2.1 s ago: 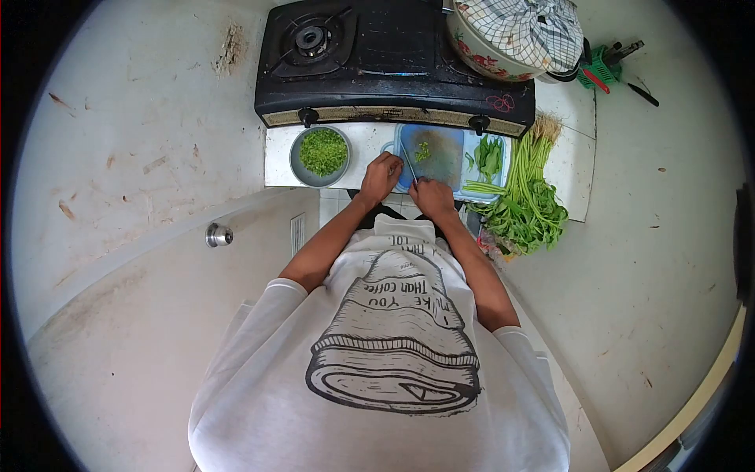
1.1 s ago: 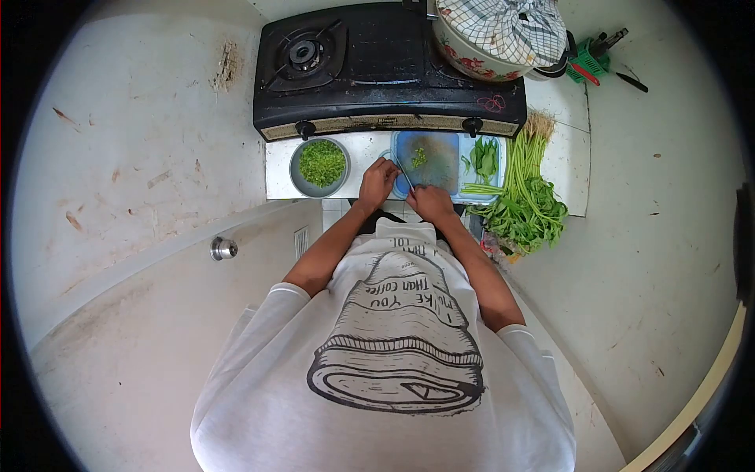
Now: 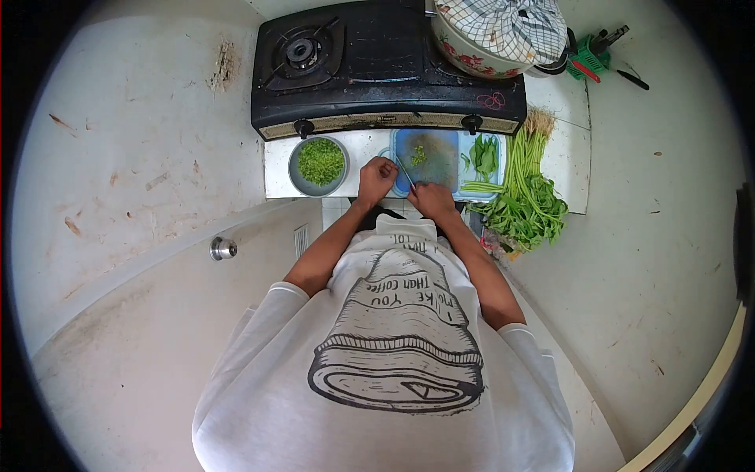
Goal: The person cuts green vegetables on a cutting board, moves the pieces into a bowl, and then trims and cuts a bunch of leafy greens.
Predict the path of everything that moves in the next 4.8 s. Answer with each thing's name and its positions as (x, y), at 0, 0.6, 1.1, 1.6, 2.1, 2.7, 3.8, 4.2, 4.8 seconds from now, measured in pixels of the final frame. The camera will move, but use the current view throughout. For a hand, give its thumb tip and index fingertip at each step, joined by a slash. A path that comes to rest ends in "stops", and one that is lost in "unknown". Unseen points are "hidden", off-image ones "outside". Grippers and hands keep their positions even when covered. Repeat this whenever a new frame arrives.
kitchen knife with dark red handle: (409, 179) (410, 179) (410, 179) (420, 168) (430, 168) (449, 181) (480, 206) (493, 234) (495, 240)
left hand: (396, 170)/(394, 167) (397, 169)/(393, 168) (397, 169)/(393, 168) (395, 169)/(393, 166) (417, 188)/(438, 168) (411, 171)/(429, 147) (451, 175)/(457, 169) (482, 187)/(486, 183) (487, 198)/(492, 190)
right hand: (410, 193)/(420, 195) (409, 193)/(420, 194) (409, 193)/(420, 194) (421, 182)/(432, 183) (432, 186)/(444, 181) (449, 202)/(462, 198) (483, 221)/(478, 225) (491, 249)/(482, 254) (492, 255)/(482, 259)

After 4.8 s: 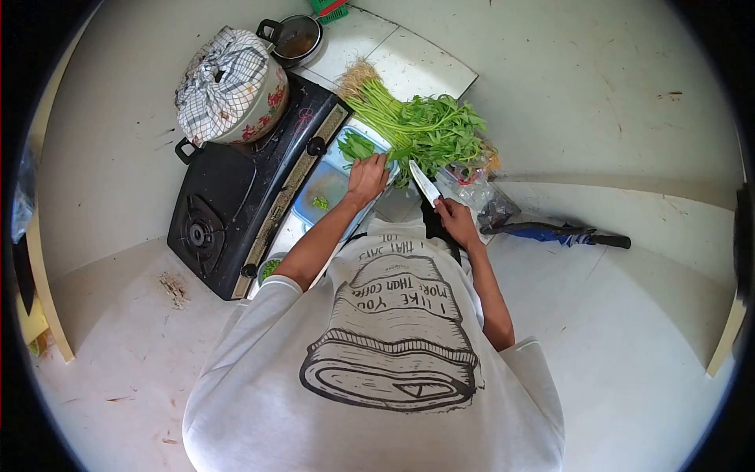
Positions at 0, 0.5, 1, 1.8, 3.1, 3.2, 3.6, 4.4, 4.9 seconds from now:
kitchen knife with dark red handle: (428, 189) (429, 186) (398, 185) (312, 151) (340, 209) (344, 213) (343, 220) (343, 218) (335, 217)
small bunch of trimmed green stems: (388, 160) (388, 159) (342, 170) (351, 178) (326, 221) stops
left hand: (387, 172)/(383, 162) (386, 170)/(383, 162) (336, 164)/(338, 166) (345, 181)/(346, 177) (319, 230)/(315, 225) (319, 231)/(314, 225) (318, 234)/(314, 226) (319, 228)/(315, 223) (320, 227)/(315, 222)
right hand: (437, 202)/(439, 210) (438, 199)/(441, 209) (412, 196)/(418, 203) (331, 167)/(332, 161) (352, 218)/(361, 214) (356, 223)/(364, 216) (356, 228)/(363, 219) (355, 226)/(362, 217) (344, 225)/(353, 216)

